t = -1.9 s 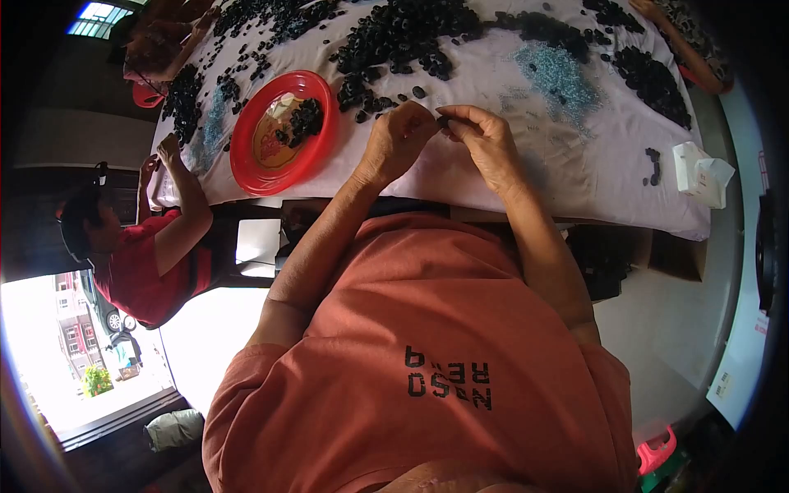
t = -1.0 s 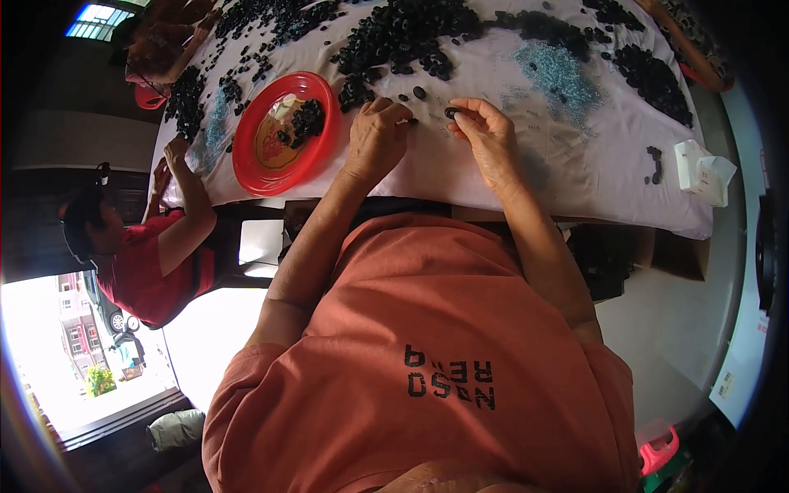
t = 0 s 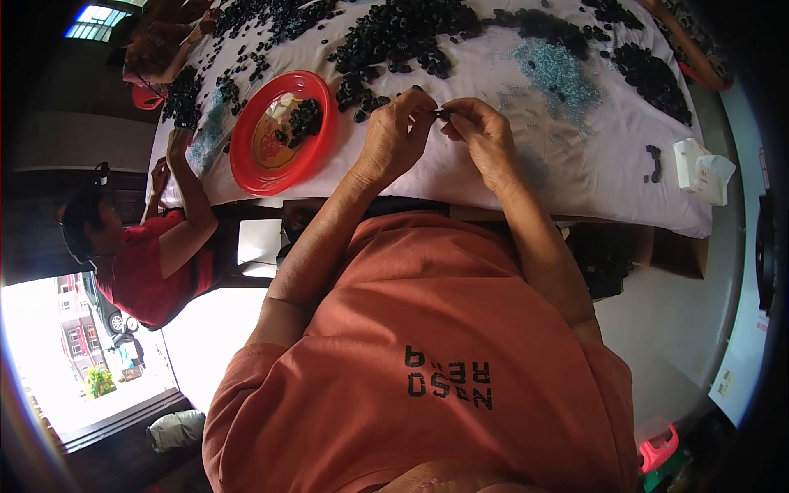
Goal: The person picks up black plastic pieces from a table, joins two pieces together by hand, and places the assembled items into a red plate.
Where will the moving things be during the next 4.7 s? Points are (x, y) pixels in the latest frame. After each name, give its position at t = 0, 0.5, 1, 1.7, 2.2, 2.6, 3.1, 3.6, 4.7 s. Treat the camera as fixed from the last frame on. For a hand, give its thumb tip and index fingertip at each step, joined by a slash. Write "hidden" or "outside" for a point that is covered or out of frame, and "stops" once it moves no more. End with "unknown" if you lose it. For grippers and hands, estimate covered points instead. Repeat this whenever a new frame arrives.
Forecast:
black oval plastic shell: (446, 115) (445, 116) (444, 118) (444, 119) (447, 117) (443, 121) (441, 125) (442, 128) (392, 103)
small black plastic insert: (438, 113) (439, 114) (441, 118) (443, 119) (445, 117) (443, 121) (441, 125) (442, 128) (392, 103)
left hand: (429, 115)/(431, 105) (428, 117)/(430, 110) (429, 121)/(430, 113) (432, 122)/(432, 115) (438, 126)/(436, 111) (442, 135)/(444, 109) (448, 142)/(447, 114) (449, 145)/(447, 119) (403, 115)/(394, 98)

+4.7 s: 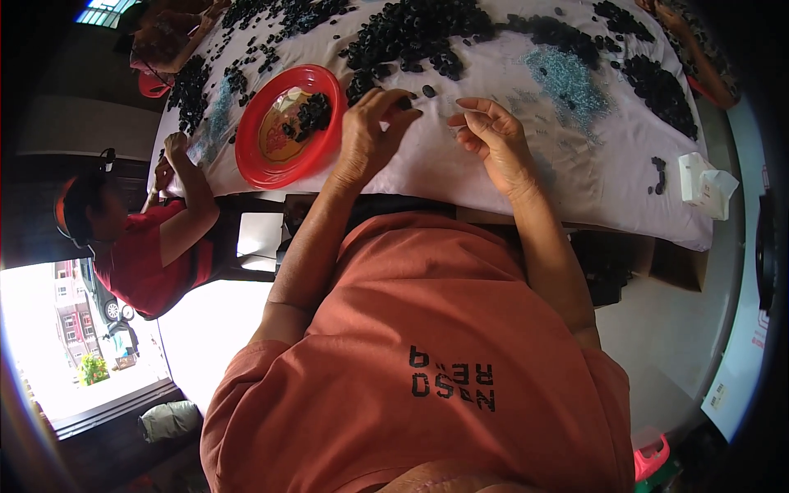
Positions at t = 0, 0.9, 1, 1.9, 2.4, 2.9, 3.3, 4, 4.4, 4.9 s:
black oval plastic shell: hidden (396, 121) (396, 121) (419, 122) (453, 118) (472, 105) (470, 107) (467, 111) (460, 114) (458, 115)
left hand: (415, 114)/(407, 97) (320, 106)/(317, 98) (333, 102)/(330, 94) (410, 130)/(414, 120) (424, 120)/(425, 110) (401, 110)/(404, 106) (431, 117)/(437, 111) (444, 117)/(445, 111) (448, 117)/(448, 112) (420, 105)/(421, 103)
right hand: (467, 115)/(458, 104) (475, 107)/(471, 97) (477, 106)/(473, 97) (464, 117)/(461, 106) (459, 119)/(456, 113) (477, 105)/(474, 103) (476, 107)/(472, 103) (473, 110)/(467, 106) (470, 113)/(462, 108) (466, 115)/(459, 107)

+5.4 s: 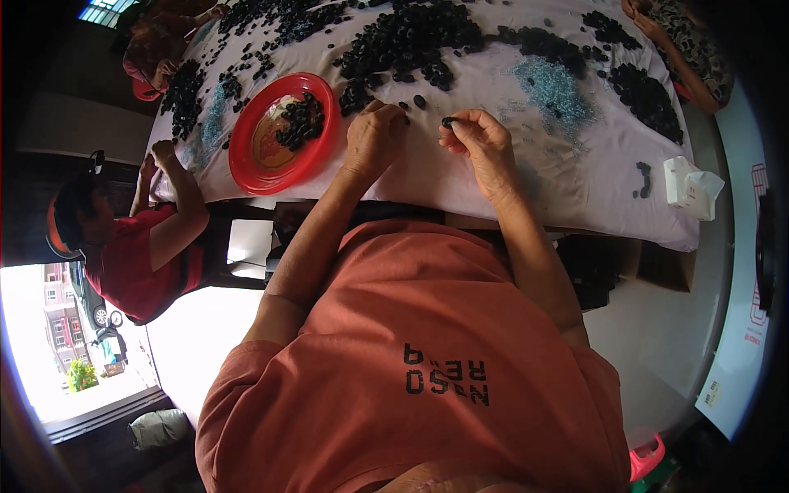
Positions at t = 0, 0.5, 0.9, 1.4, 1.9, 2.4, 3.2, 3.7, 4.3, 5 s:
small black plastic insert: (406, 120) (410, 124) (439, 122) (439, 124) (441, 126) (441, 126) (441, 128) (447, 127) stops
left hand: (399, 120)/(400, 113) (408, 129)/(405, 120) (433, 125)/(431, 118) (431, 126)/(428, 119) (431, 128)/(432, 122) (430, 129)/(432, 123) (432, 132)/(434, 129) (441, 138)/(440, 125) (452, 148)/(448, 123) (453, 146)/(448, 125)

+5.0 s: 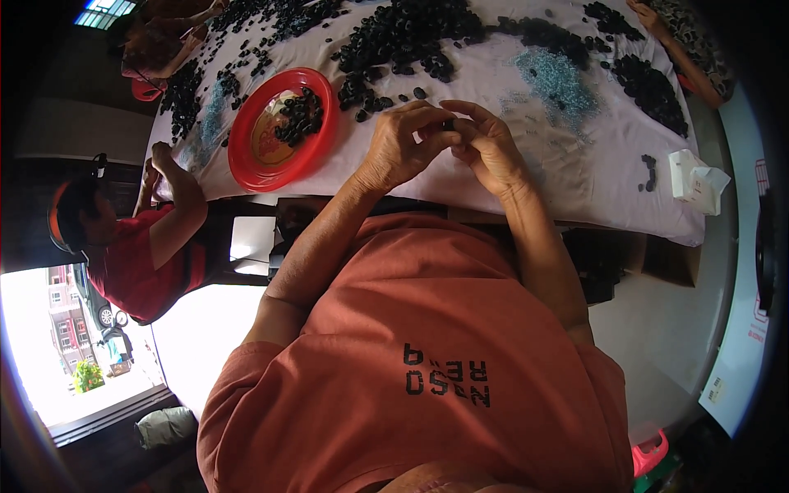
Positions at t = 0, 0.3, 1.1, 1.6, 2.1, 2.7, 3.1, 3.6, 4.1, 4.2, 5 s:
black oval plastic shell: (420, 92) (420, 92) (420, 92) (422, 101) (454, 108) (463, 106) (454, 109) (453, 111) (455, 111) stops
left hand: (454, 138)/(449, 117) (389, 104)/(379, 93) (375, 96)/(378, 91) (417, 105)/(417, 97) (445, 108)/(444, 102) (435, 138)/(437, 131) (433, 107)/(431, 100) (440, 113)/(444, 105) (440, 123)/(451, 106) (439, 123)/(451, 106) (401, 106)/(402, 98)
right hand: (455, 120)/(444, 105) (474, 106)/(467, 95) (476, 112)/(474, 103) (472, 110)/(470, 103) (460, 112)/(454, 105) stops

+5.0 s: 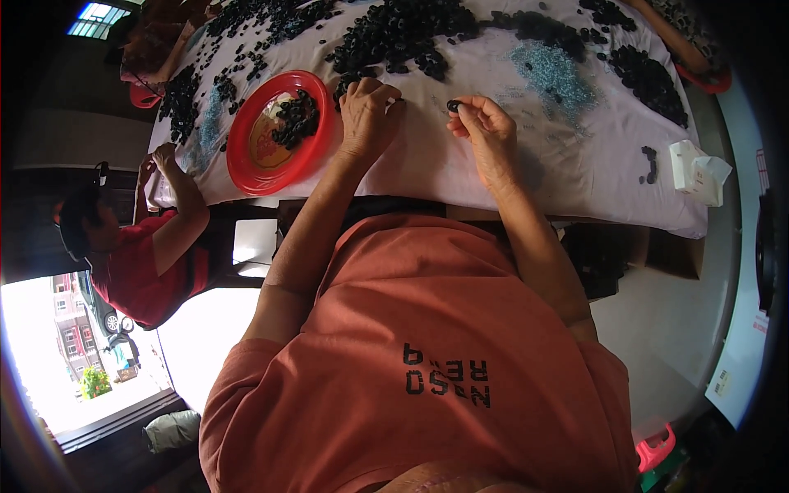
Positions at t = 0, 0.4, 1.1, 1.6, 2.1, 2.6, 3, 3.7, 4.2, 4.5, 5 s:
black oval plastic shell: (454, 106) (454, 107) (453, 106) (476, 95) (457, 110) (473, 111) (474, 118) (457, 118) (460, 117) stops
small black plastic insert: (399, 101) (406, 116) (405, 121) (402, 118) hidden hidden hidden hidden hidden hidden hidden
left hand: (397, 105)/(398, 97) (403, 123)/(406, 110) (404, 128)/(405, 120) (401, 121)/(400, 109) (407, 125)/(406, 115) (410, 129)/(411, 120) (416, 124)/(419, 113) (420, 128)/(422, 116) (429, 131)/(433, 119) (424, 127)/(426, 111) (425, 130)/(430, 119)
right hand: (458, 106)/(452, 101) (459, 105)/(452, 102) (457, 106)/(451, 102) (480, 97)/(474, 94) (463, 111)/(458, 107) (479, 111)/(473, 109) (480, 117)/(475, 115) (463, 114)/(456, 111) (467, 112)/(458, 109) stops

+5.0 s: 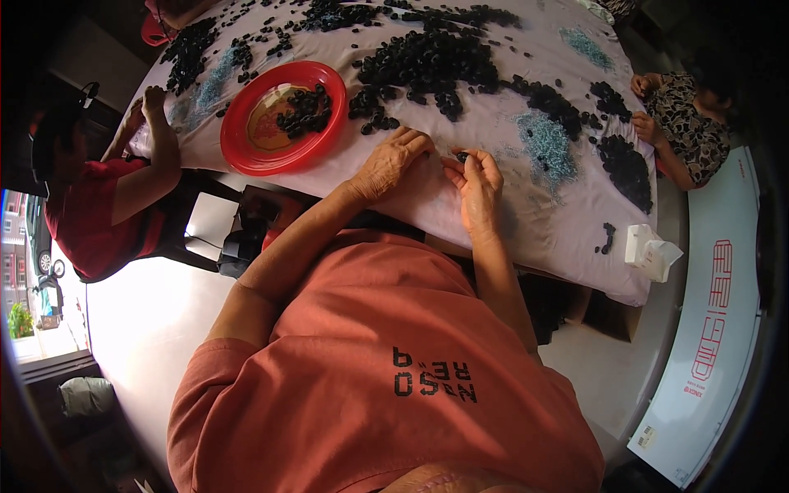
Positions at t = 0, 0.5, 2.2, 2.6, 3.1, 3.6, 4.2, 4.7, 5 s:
black oval plastic shell: (462, 155) (454, 153) (445, 154) (441, 155) (441, 156) (447, 155) (445, 160) (441, 164) (439, 164)
left hand: (423, 160)/(431, 152) (414, 152)/(423, 143) (430, 159)/(433, 150) (430, 161)/(431, 153) (431, 161)/(431, 154) (437, 165)/(438, 154) (441, 173)/(443, 146) (443, 177)/(449, 155) (444, 180)/(445, 160)
right hand: (470, 155)/(463, 151) (462, 152)/(455, 150) (452, 152)/(447, 148) (450, 153)/(447, 150) (449, 153)/(449, 149) (454, 150)/(448, 144) (450, 154)/(446, 140) (446, 158)/(442, 146) (442, 159)/(439, 151)

